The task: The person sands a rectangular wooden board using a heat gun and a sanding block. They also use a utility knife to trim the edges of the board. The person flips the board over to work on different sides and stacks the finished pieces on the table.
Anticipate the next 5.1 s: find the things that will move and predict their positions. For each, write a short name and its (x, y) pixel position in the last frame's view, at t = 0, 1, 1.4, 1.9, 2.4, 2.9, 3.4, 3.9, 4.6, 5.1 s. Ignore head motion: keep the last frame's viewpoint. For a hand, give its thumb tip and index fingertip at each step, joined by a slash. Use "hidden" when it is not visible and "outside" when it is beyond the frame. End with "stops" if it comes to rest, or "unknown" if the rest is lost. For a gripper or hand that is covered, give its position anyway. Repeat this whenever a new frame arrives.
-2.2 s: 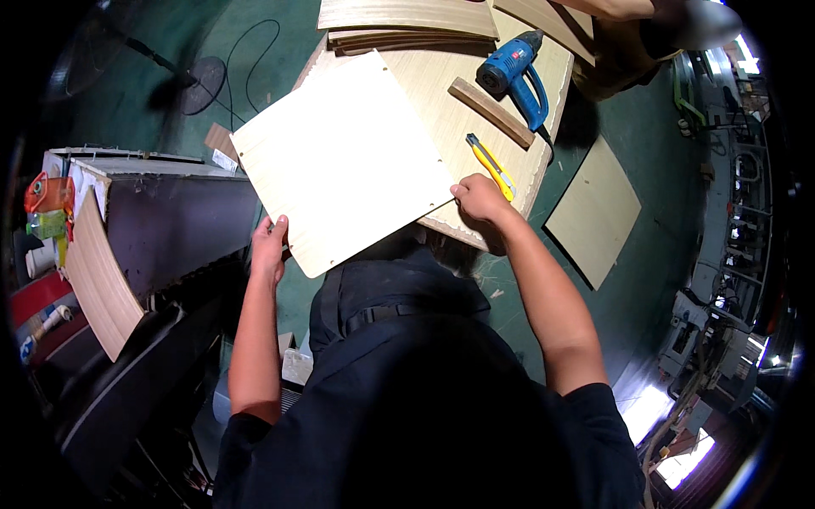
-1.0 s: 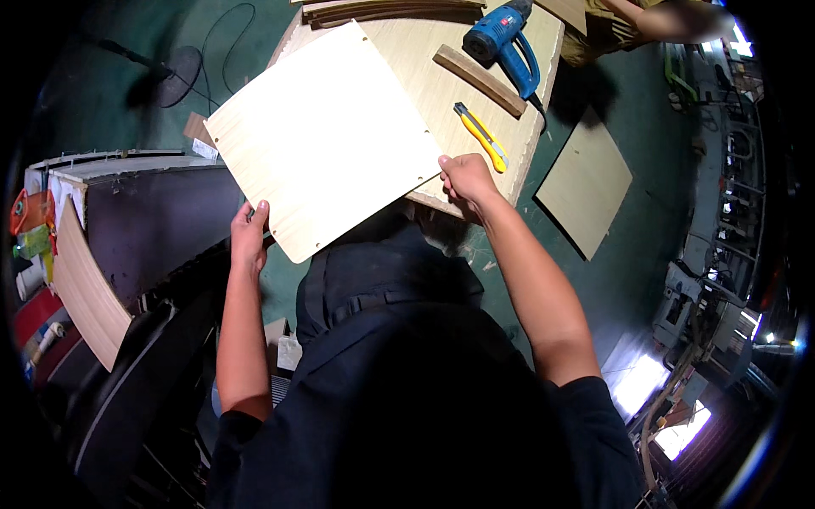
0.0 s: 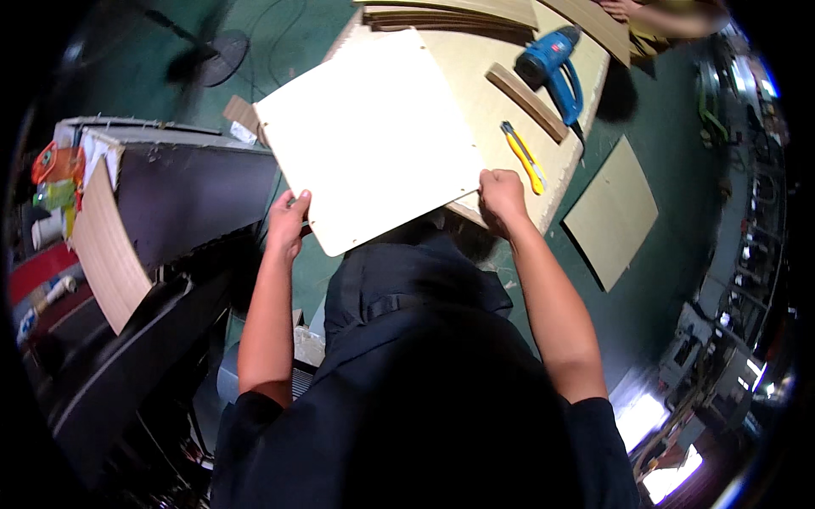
rectangular veneered wooden board: (369, 140) (518, 54) (519, 83) (470, 65) (463, 96) (477, 105) (458, 110) (449, 112) (429, 108) (430, 97)
left hand: (307, 191)/(309, 189) (365, 118)/(364, 91) (231, 144)/(266, 128) (171, 193)/(194, 165) (247, 138)/(265, 97) (278, 126)/(284, 90) (275, 129)/(278, 101) (285, 161)/(284, 127) (268, 126)/(292, 113) (289, 105)/(316, 96)
right hand: (481, 172)/(481, 191) (588, 149)/(588, 127) (677, 176)/(666, 130) (647, 138)/(629, 113) (613, 132)/(589, 114) (625, 126)/(612, 107) (598, 115)/(589, 102) (570, 113)/(560, 96) (591, 128)/(565, 90) (573, 111)/(572, 69)

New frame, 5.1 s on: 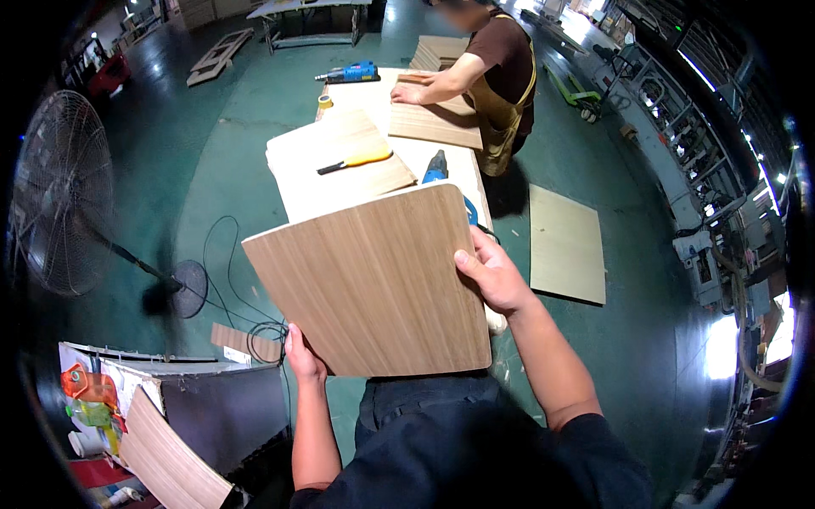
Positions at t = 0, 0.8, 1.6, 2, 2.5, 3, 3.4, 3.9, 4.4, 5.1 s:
rectangular veneered wooden board: (379, 285) (458, 207) (608, 85) (500, 107) (471, 119) (434, 129) (518, 60) stops
left hand: (289, 324)/(302, 310) (311, 332)/(319, 321) (431, 188)/(431, 182) (372, 198)/(361, 183) (365, 208)/(357, 196) (358, 213)/(352, 206) (375, 169)/(377, 159) (339, 303)/(321, 292) (351, 310)/(328, 297) unknown
right hand: (452, 252)/(442, 221) (462, 204)/(451, 177) (474, 205)/(453, 179) (465, 268)/(455, 250) (459, 299)/(446, 285) stops

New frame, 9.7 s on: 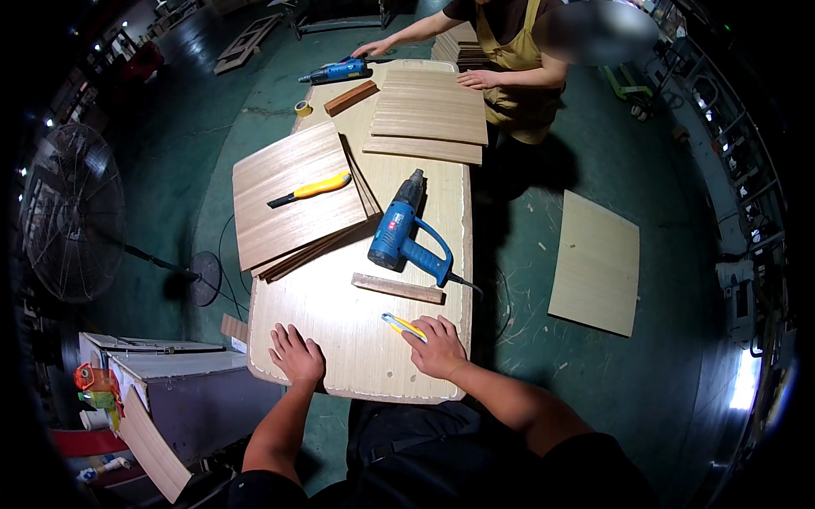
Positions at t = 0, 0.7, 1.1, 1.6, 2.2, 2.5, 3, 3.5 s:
right hand: (416, 352)/(406, 333) (417, 350)/(407, 332) (419, 349)/(408, 332) (427, 350)/(414, 331) (508, 364)/(500, 352) (599, 369)/(597, 372) (585, 292)/(579, 296) (584, 232)/(579, 240)

